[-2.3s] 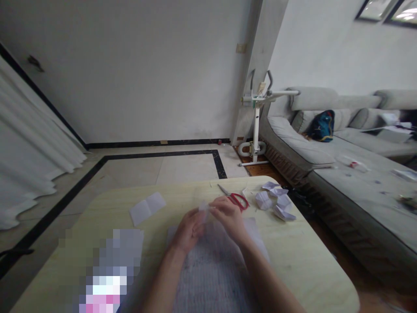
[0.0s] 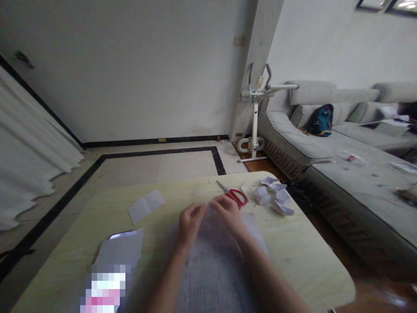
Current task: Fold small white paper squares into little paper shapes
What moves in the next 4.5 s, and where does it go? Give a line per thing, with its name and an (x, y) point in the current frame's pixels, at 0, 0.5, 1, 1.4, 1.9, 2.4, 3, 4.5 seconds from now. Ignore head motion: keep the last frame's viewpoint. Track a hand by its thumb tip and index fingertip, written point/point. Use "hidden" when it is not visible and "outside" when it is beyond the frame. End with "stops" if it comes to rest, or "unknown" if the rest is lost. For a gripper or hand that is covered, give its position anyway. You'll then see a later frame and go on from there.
left hand: (208, 207)/(208, 208) (206, 205)/(205, 213) (200, 201)/(204, 201) (201, 202)/(204, 202) (207, 205)/(207, 208) (202, 206)/(203, 201) (204, 208)/(207, 204) (208, 206)/(207, 206)
right hand: (212, 203)/(212, 207) (213, 202)/(212, 204) (205, 211)/(207, 203) (209, 209)/(209, 202) (212, 204)/(211, 202) (209, 205)/(212, 206) (212, 208)/(210, 210) (212, 202)/(214, 204)

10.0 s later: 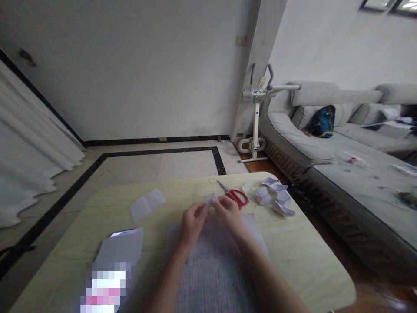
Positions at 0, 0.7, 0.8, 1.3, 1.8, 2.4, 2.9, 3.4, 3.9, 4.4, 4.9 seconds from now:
small folded white paper: (210, 200) (212, 204) (212, 203) (210, 206) (206, 211) (204, 203) (206, 205) (206, 209) (210, 208) (210, 208) (210, 204)
left hand: (209, 206)/(210, 207) (212, 208)/(212, 212) (212, 207)/(212, 212) (211, 208)/(208, 216) (205, 206)/(202, 218) (203, 203)/(202, 216) (204, 205)/(202, 215) (202, 206)/(202, 212) (209, 206)/(210, 210) (207, 207)/(206, 215) (211, 207)/(210, 214)
right hand: (213, 201)/(212, 205) (216, 198)/(216, 202) (214, 199)/(214, 204) (213, 203)/(218, 212) (210, 204)/(214, 216) (205, 210)/(208, 217) (204, 209)/(206, 218) (204, 212)/(208, 222) (212, 204)/(215, 213) (213, 202)/(217, 212) (214, 199)/(216, 211)

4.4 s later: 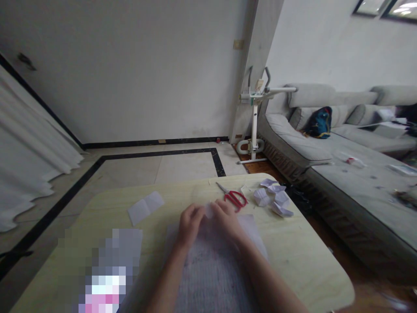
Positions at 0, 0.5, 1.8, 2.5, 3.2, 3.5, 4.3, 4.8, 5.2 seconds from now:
left hand: (206, 208)/(205, 217) (210, 208)/(209, 215) (204, 208)/(205, 211) (204, 205)/(201, 198) (202, 205)/(205, 207) (200, 204)/(202, 202) (206, 206)/(206, 204) (203, 204)/(202, 204) (202, 205)/(202, 207)
right hand: (212, 204)/(216, 213) (213, 201)/(215, 213) (210, 206)/(208, 212) (213, 203)/(211, 211) (210, 206)/(208, 205) (206, 213)/(203, 203) (211, 203)/(209, 206) (210, 203)/(212, 204) (212, 202)/(213, 206)

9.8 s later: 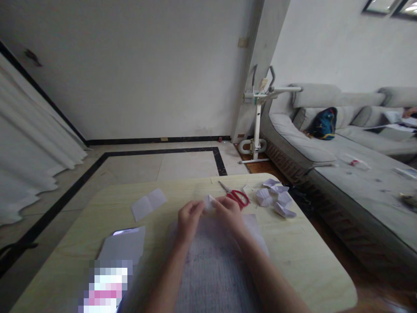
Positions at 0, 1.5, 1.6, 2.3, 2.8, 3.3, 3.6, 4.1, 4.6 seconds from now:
left hand: (204, 203)/(205, 207) (209, 205)/(209, 215) (204, 202)/(206, 211) (209, 206)/(211, 201) (208, 205)/(208, 199) (207, 203)/(209, 200) stops

